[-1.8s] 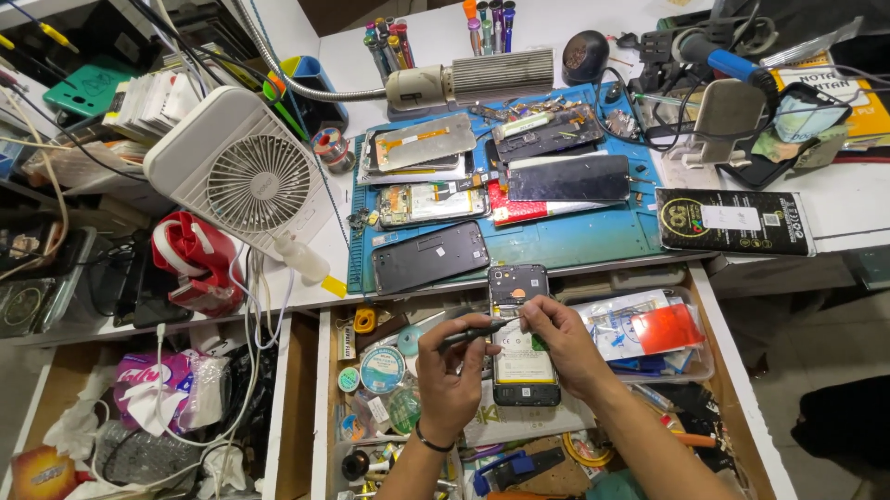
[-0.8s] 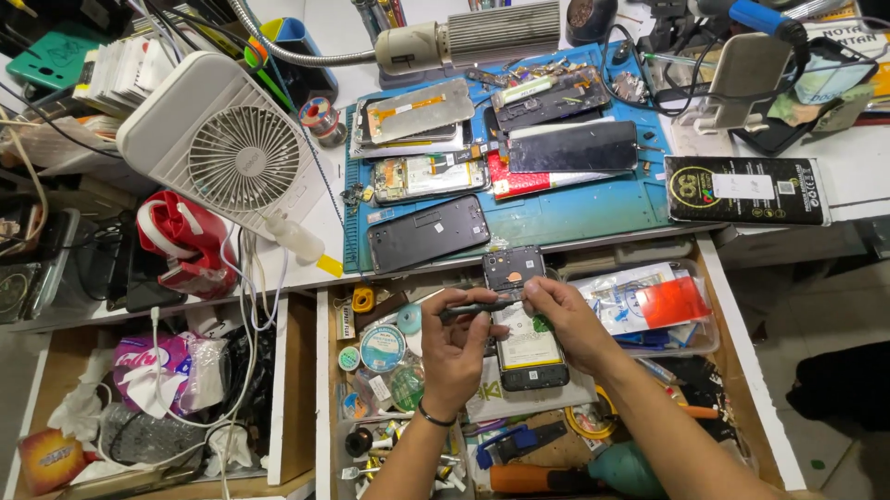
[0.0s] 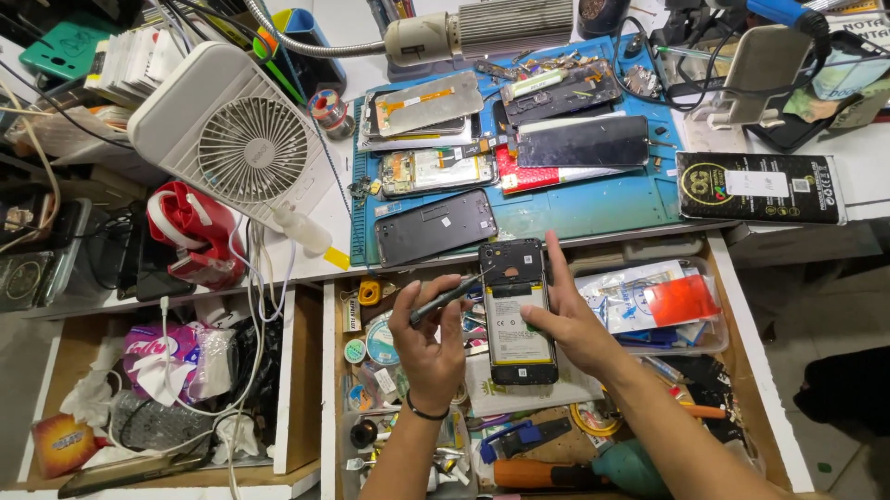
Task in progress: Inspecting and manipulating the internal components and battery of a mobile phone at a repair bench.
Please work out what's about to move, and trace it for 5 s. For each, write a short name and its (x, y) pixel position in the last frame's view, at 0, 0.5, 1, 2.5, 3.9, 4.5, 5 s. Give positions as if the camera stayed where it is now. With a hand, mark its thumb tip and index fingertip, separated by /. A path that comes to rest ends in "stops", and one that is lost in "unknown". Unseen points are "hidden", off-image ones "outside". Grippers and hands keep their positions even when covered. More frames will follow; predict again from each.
opened black phone with exposed battery: (517, 312) (512, 320) (511, 319) (540, 284) stops
dark precision screwdriver: (442, 300) (415, 288) (434, 290) (512, 222) (501, 209) (508, 212) (502, 207)
left hand: (454, 303)/(414, 280) (420, 295)/(367, 274) (441, 298)/(394, 268) (535, 226)/(525, 190) (519, 204)/(508, 172) (534, 219)/(514, 183) (528, 210)/(505, 178)
right hand: (523, 311)/(549, 232) (518, 320)/(522, 256) (517, 320)/(520, 255) (541, 284)/(548, 289) (542, 276)/(532, 264) (536, 280)/(540, 281) (539, 278)/(537, 278)

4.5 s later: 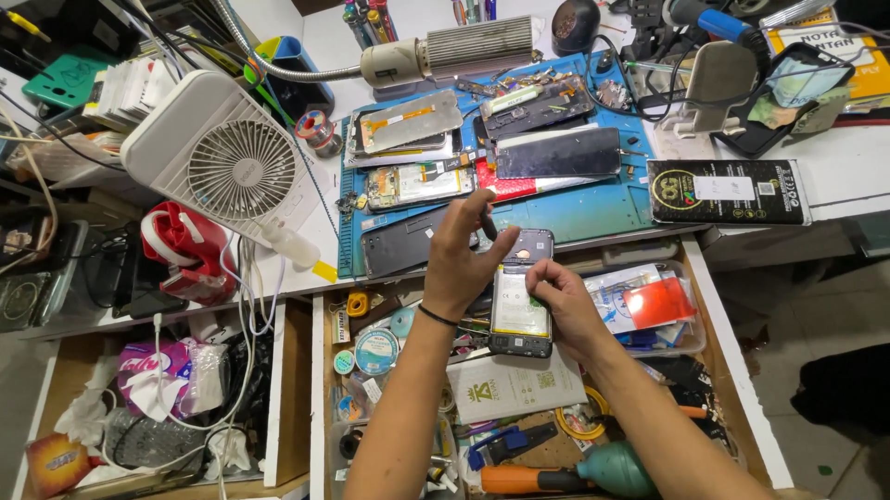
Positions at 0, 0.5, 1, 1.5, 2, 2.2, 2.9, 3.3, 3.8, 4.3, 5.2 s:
opened black phone with exposed battery: (521, 293) (523, 292) (523, 292) (522, 292) (525, 294) (514, 304) (464, 299) (450, 297) (445, 298) stops
dark precision screwdriver: (488, 225) (483, 220) (485, 222) (488, 241) (407, 271) (471, 309) (421, 318) (409, 321) (405, 321) stops
white wooden drawer with black bag and plaid book: (800, 243) (800, 243) (800, 243) (800, 243) (800, 243) (800, 243) (800, 243) outside outside outside outside
left hand: (514, 230)/(492, 197) (508, 222)/(484, 193) (504, 220)/(488, 187) (505, 235)/(518, 199) (434, 269)/(432, 260) (502, 312)/(496, 331) (448, 316)/(465, 307) (433, 317)/(451, 306) (429, 317)/(444, 302) stops
right hand: (518, 290)/(522, 291) (521, 287)/(519, 288) (519, 287)/(519, 289) (521, 285)/(526, 291) (528, 284)/(533, 292) (517, 299)/(521, 305) outside/(887, 171) (868, 210)/(874, 216) outside outside outside

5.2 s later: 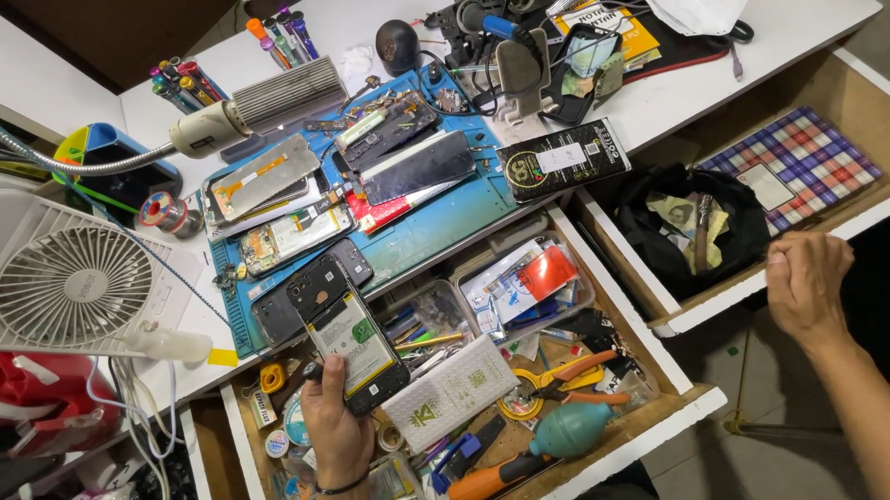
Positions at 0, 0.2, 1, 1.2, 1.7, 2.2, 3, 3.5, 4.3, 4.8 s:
opened black phone with exposed battery: (346, 335) (345, 334) (337, 338) (336, 337) (384, 327) (437, 300) (427, 320) (420, 328) (428, 316) (427, 328)
dark precision screwdriver: (313, 371) (312, 371) (302, 376) (300, 377) (350, 361) (250, 362) (285, 290) (334, 352) (350, 337) (361, 354)
white wooden drawer with black bag and plaid book: (748, 206) (748, 206) (603, 265) stops
left hand: (333, 357)/(348, 343) (333, 359)/(351, 345) (323, 361)/(339, 347) (322, 360)/(334, 345) (372, 350)/(384, 333) (283, 362)/(266, 352) (286, 272)/(267, 282) (333, 339)/(299, 351) (355, 336)/(318, 327) (376, 349)/(337, 343)
right hand: (780, 262)/(778, 260) (783, 262)/(777, 262) (730, 189)/(717, 157) (669, 185)/(655, 160) (373, 329)/(367, 308) (440, 293)/(435, 271) (418, 308)/(397, 308) (413, 317)/(396, 315) (417, 305)/(420, 317) (429, 299)/(433, 329)

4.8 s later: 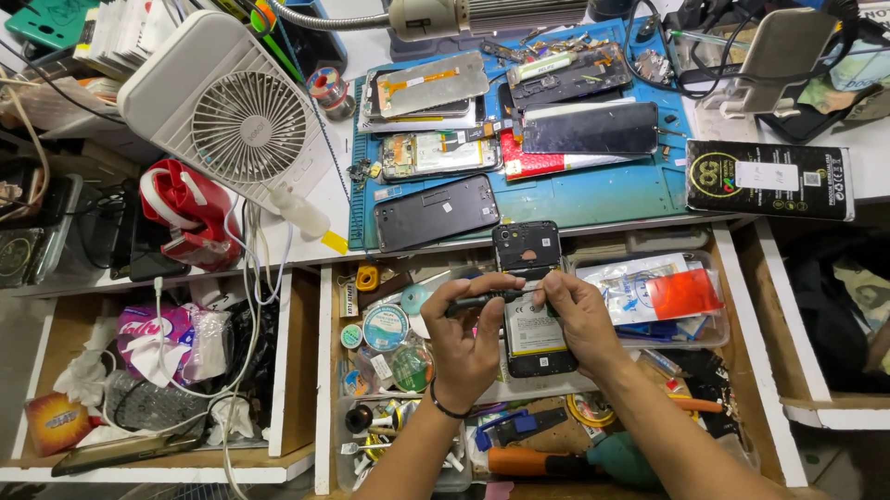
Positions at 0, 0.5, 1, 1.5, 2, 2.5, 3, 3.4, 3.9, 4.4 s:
opened black phone with exposed battery: (534, 299) (536, 302) (533, 304) (521, 302) (512, 314) (513, 313) (509, 313) (509, 313) (508, 314) (533, 291)
dark precision screwdriver: (483, 299) (484, 297) (483, 298) (456, 293) (432, 288) (425, 282) (430, 278) (438, 270) (437, 268) (489, 210)
left hand: (498, 300)/(466, 279) (499, 299)/(477, 280) (498, 302)/(473, 283) (474, 290)/(445, 276) (447, 284)/(416, 273) (437, 279)/(406, 265) (439, 275)/(410, 258) (450, 275)/(437, 251) (446, 274)/(430, 248) (502, 218)/(490, 186)
right hand: (549, 271)/(539, 302) (541, 277)/(540, 305) (576, 266)/(540, 289) (531, 303)/(544, 232) (524, 315)/(523, 255) (524, 315)/(524, 252) (521, 317)/(521, 253) (520, 318)/(519, 254) (520, 317)/(519, 254) (534, 297)/(552, 220)

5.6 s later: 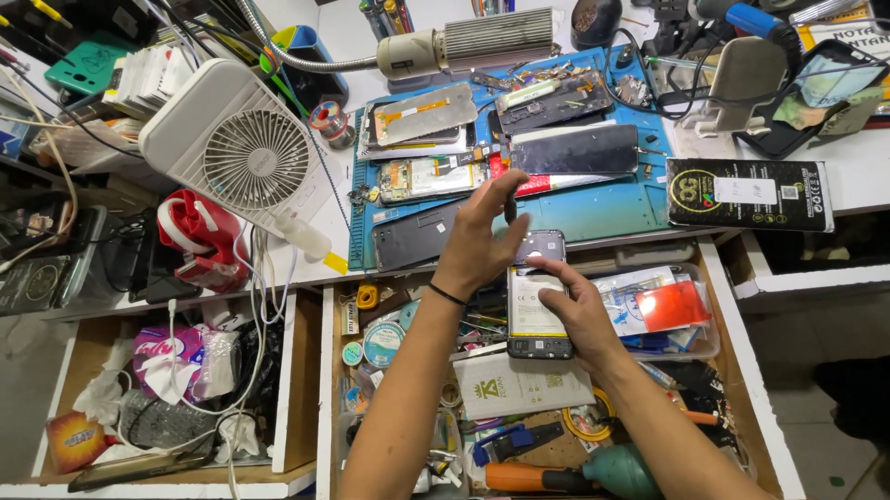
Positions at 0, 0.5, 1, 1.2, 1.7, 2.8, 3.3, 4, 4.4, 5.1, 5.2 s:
opened black phone with exposed battery: (538, 294) (539, 295) (539, 294) (540, 295) (538, 295) (540, 294) (539, 294) (489, 385) stops
dark precision screwdriver: (510, 208) (503, 200) (509, 199) (513, 209) (508, 203) (508, 206) (500, 197) (368, 307) stops
left hand: (530, 217)/(529, 177) (524, 199)/(511, 168) (522, 197)/(525, 163) (536, 213)/(530, 173) (523, 207)/(531, 178) (530, 214)/(518, 173) (503, 209)/(503, 169) (389, 292)/(403, 286) stops
right hand: (533, 303)/(522, 261) (535, 298)/(537, 239) (535, 299)/(537, 238) (536, 300)/(521, 263) (538, 296)/(523, 292) (540, 299)/(537, 304) (539, 300)/(537, 306) (513, 393)/(516, 411) stops

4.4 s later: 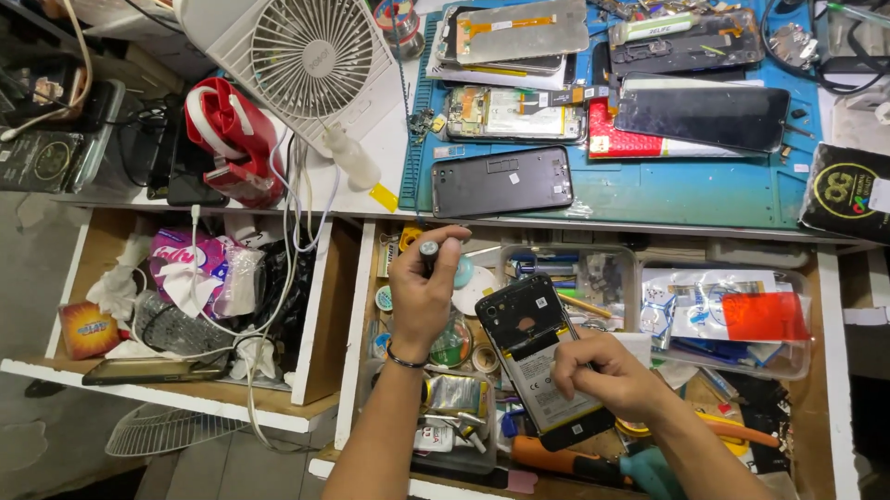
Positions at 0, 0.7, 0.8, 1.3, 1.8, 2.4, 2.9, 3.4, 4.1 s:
opened black phone with exposed battery: (544, 362) (545, 362) (545, 362) (550, 354) (553, 349) (557, 342) stops
dark precision screwdriver: (428, 254) (432, 255) (431, 254) (432, 254) (432, 255) (432, 254) (448, 265) (480, 285) (481, 280)
left hand: (455, 242)/(467, 235) (458, 242)/(471, 235) (459, 243)/(469, 236) (457, 243)/(470, 236) (457, 242)/(469, 235) (459, 242)/(471, 238) (479, 253)/(493, 251) (517, 282)/(524, 272) (529, 287)/(518, 278)
right hand: (573, 380)/(576, 402) (572, 377)/(576, 404) (571, 376)/(576, 401) (571, 368)/(580, 396) (575, 365)/(581, 389) (575, 359)/(583, 384) (575, 348)/(585, 380) (576, 338)/(588, 367) (573, 345)/(581, 370)

